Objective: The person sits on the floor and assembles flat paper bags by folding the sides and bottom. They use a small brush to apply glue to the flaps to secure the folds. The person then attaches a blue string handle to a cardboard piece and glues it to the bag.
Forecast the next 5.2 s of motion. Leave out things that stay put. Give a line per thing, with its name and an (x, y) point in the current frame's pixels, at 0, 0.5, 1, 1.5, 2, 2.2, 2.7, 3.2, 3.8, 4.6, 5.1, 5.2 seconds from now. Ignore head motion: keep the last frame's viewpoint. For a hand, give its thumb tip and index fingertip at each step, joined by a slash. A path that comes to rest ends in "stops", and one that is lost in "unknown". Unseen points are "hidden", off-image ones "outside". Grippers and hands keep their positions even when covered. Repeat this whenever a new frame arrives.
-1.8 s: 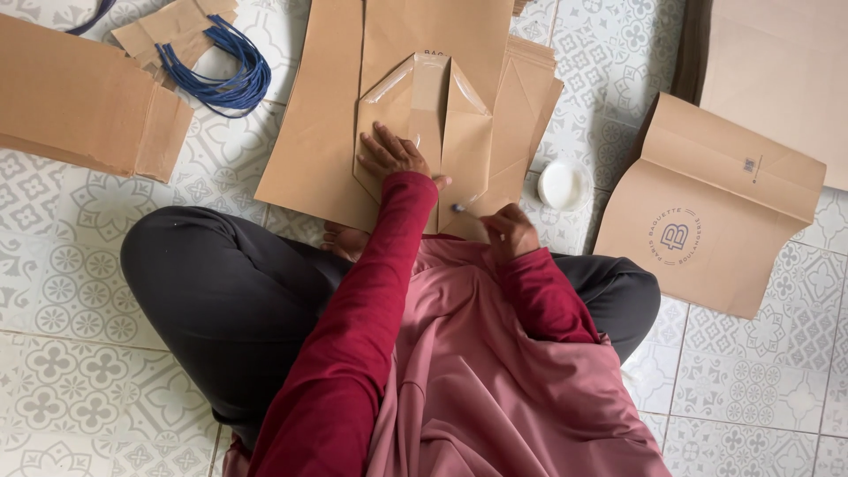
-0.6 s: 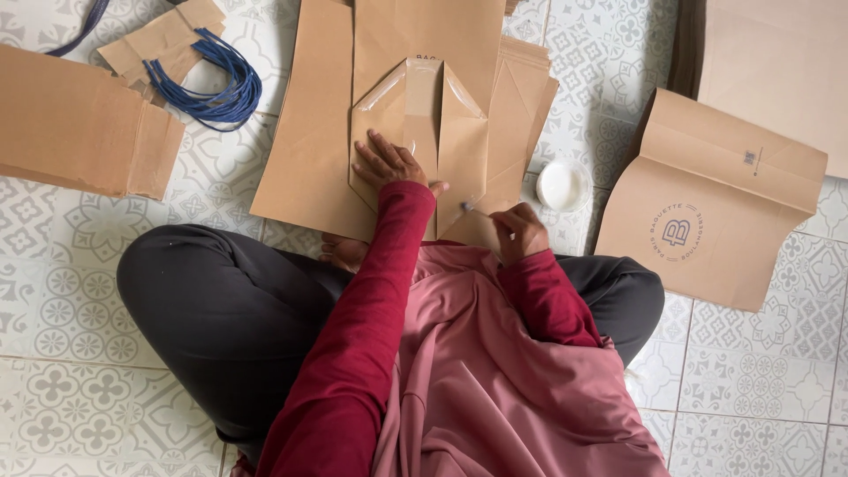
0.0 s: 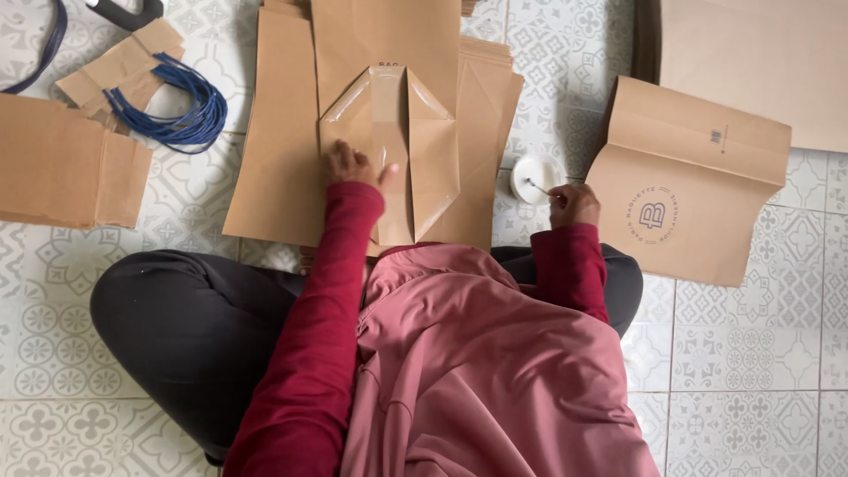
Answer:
small glue brush: (547, 193) (541, 197) (442, 227) (435, 234) (424, 235) (431, 233) (431, 224) (373, 212) (354, 207) (391, 228) (379, 212) (399, 226)
left hand: (392, 164)/(358, 152) (356, 199)/(354, 153) (362, 203)/(358, 154) (364, 203)/(359, 155) (362, 203)/(359, 154) (362, 204)/(360, 155) (348, 182)/(359, 154) (338, 181)/(360, 157) (326, 183)/(361, 157) (328, 184)/(360, 157) (335, 189)/(360, 158) (330, 185)/(360, 157)
right hand: (553, 197)/(550, 191) (546, 204)/(545, 199) (460, 228)/(457, 223) (451, 233)/(448, 229) (437, 233)/(434, 231) (444, 231)/(441, 229) (445, 223)/(442, 222) (390, 209)/(390, 214) (370, 204)/(373, 211) (408, 224)/(407, 230) (391, 210)/(390, 212) (408, 222)/(408, 227)

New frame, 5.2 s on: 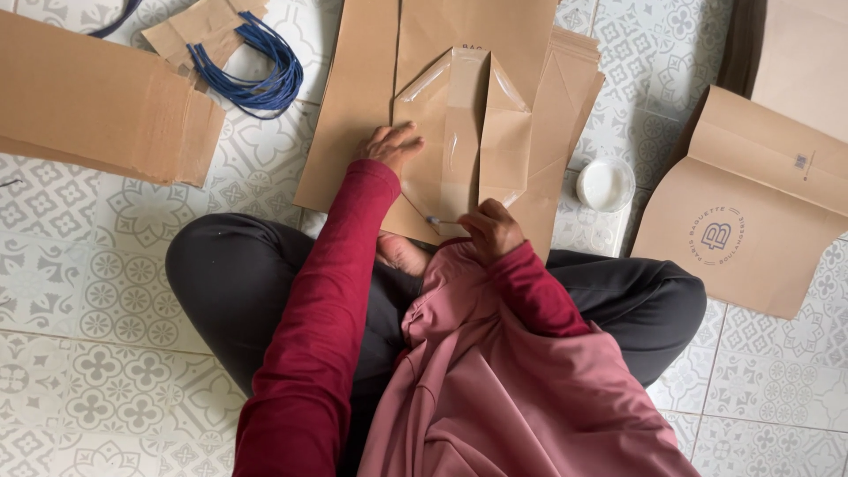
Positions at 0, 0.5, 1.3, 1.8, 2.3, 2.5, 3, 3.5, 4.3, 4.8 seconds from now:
brown paper bag with logo: (466, 91) (466, 96) (459, 107) (462, 111) (466, 107) (462, 106) (462, 109) (468, 103) stops
small glue brush: (458, 223) (441, 196) (620, 193) (635, 203) stops
left hand: (388, 170)/(421, 145) (387, 171)/(419, 148) (400, 140)/(409, 126) (402, 118)/(401, 94) (395, 131)/(424, 113) (399, 134)/(422, 121) (401, 146)/(415, 134) (414, 159)/(436, 145) (423, 219)/(428, 169) (436, 175)/(420, 159)
right hand: (463, 218)/(462, 223) (444, 191)/(443, 194) (585, 167)/(595, 146) (504, 128)/(509, 89) (519, 130)/(503, 122) (518, 142)/(498, 132) (426, 133)/(429, 108) (487, 183)/(477, 154) (491, 209)/(496, 178) (487, 180)/(501, 171)

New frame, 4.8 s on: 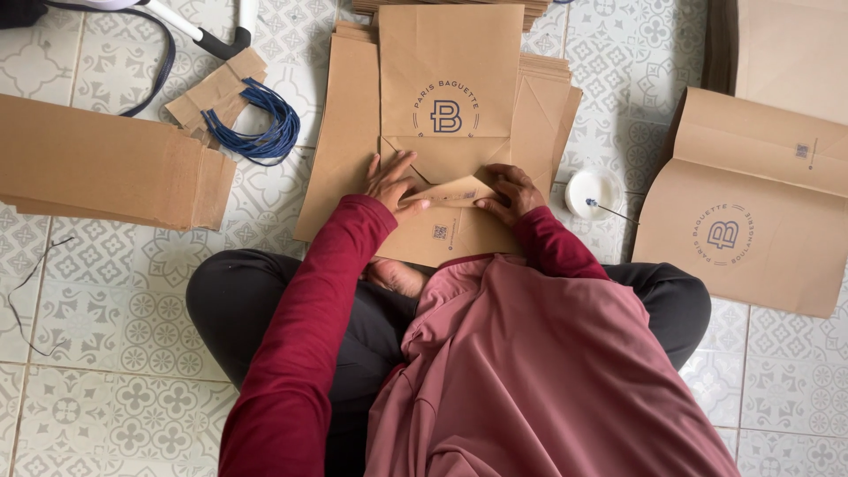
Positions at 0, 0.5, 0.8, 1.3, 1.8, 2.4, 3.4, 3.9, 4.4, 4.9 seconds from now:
left hand: (429, 202)/(414, 188) (433, 191)/(430, 154) (428, 189)/(434, 163) (428, 187)/(432, 159) (431, 186)/(434, 158) (431, 186)/(437, 159) (391, 231)/(390, 206) (398, 169)/(392, 145) (420, 198)/(415, 174) (423, 203)/(418, 182)
right hand: (477, 202)/(490, 193) (467, 195)/(472, 158) (461, 193)/(467, 156) (467, 193)/(467, 168) (495, 217)/(496, 193) (450, 225)/(461, 207) (420, 196)/(430, 161) (416, 200)/(431, 165) (422, 204)/(432, 166) (422, 204)/(430, 166)

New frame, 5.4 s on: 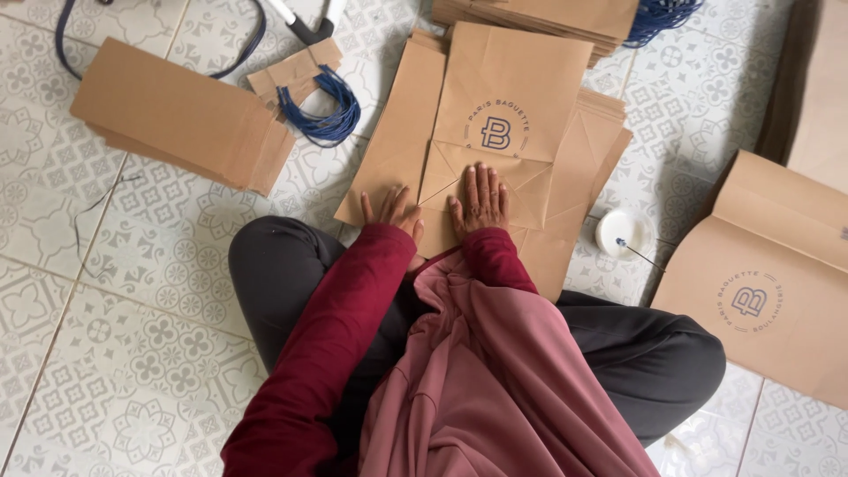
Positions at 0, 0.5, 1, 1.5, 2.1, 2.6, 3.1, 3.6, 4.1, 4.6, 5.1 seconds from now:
brown paper bag with logo: (494, 144) (494, 145) (495, 145) (494, 161) (492, 176) (460, 184) (457, 182) (494, 148) (479, 147) stops
left hand: (421, 223)/(419, 211) (470, 199)/(467, 168) (471, 199)/(467, 167) (440, 199)/(424, 176) (379, 171)/(399, 167) (380, 214)/(362, 206) (414, 187)/(365, 179) (440, 215)/(417, 184) (346, 130)/(314, 97) (320, 94)/(292, 52) (307, 97)/(270, 62)
right hand: (450, 199)/(470, 169) (476, 203)/(492, 177) (503, 242)/(524, 217) (524, 233)/(556, 209) (521, 247)/(547, 237) (530, 209)/(540, 190) (531, 179)/(536, 173) (522, 223)/(548, 202) (437, 188)/(439, 167) (337, 87)/(336, 69) (338, 87)/(340, 84)

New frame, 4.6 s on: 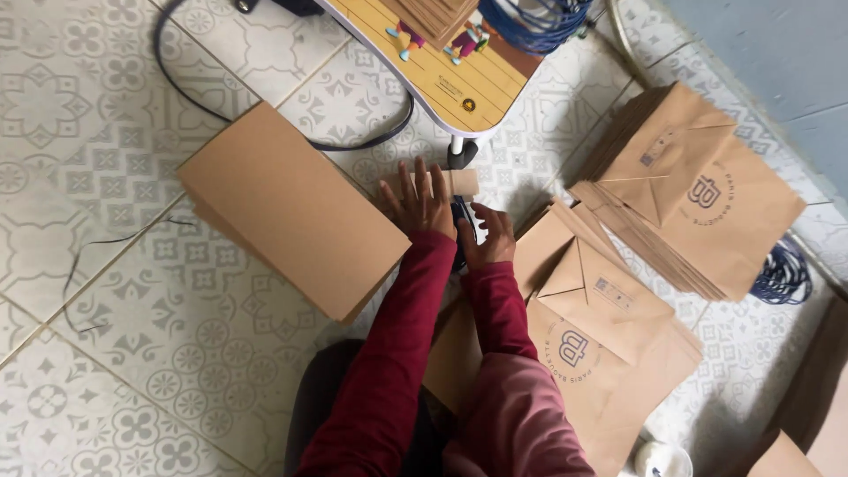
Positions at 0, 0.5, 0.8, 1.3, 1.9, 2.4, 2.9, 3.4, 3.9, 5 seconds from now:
small glue brush: outside outside outside outside outside outside outside outside outside (616, 454)
blue string handle on cardboard strip: hidden hidden (464, 218) (473, 217) (545, 386) (596, 463) (556, 470) (545, 469) outside (550, 469)
blue string handle on cardboard strip: hidden hidden hidden (472, 220) (535, 368) (562, 440) (565, 426) stops
left hand: (431, 206)/(432, 166) (422, 212)/(411, 172) (438, 242)/(428, 209) (455, 239)/(440, 197) (499, 381)/(494, 348) outside/(551, 438) (539, 476)/(524, 426) (531, 468)/(536, 467) outside (541, 476)/(545, 472)
right hand: (462, 221)/(473, 206) (461, 219)/(465, 217) (477, 239)/(484, 238) (494, 239)/(498, 238) (571, 419)/(579, 417) outside outside outside outside outside/(633, 476)

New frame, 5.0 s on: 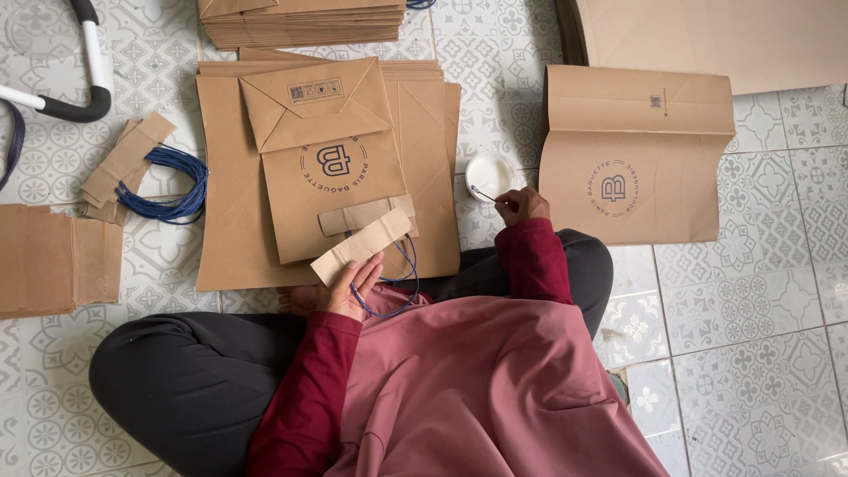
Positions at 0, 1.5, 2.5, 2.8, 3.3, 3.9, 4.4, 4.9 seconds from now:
small glue brush: (490, 199) (489, 192) (386, 253) (410, 231) (407, 227) (411, 228) (399, 238) (389, 244)
right hand: (500, 205)/(498, 200) (496, 200)/(496, 197) (388, 259)/(385, 254) (414, 237)/(411, 234) (410, 232)/(407, 229) (413, 235)/(412, 234) (406, 243)/(403, 241) (392, 249)/(389, 247)

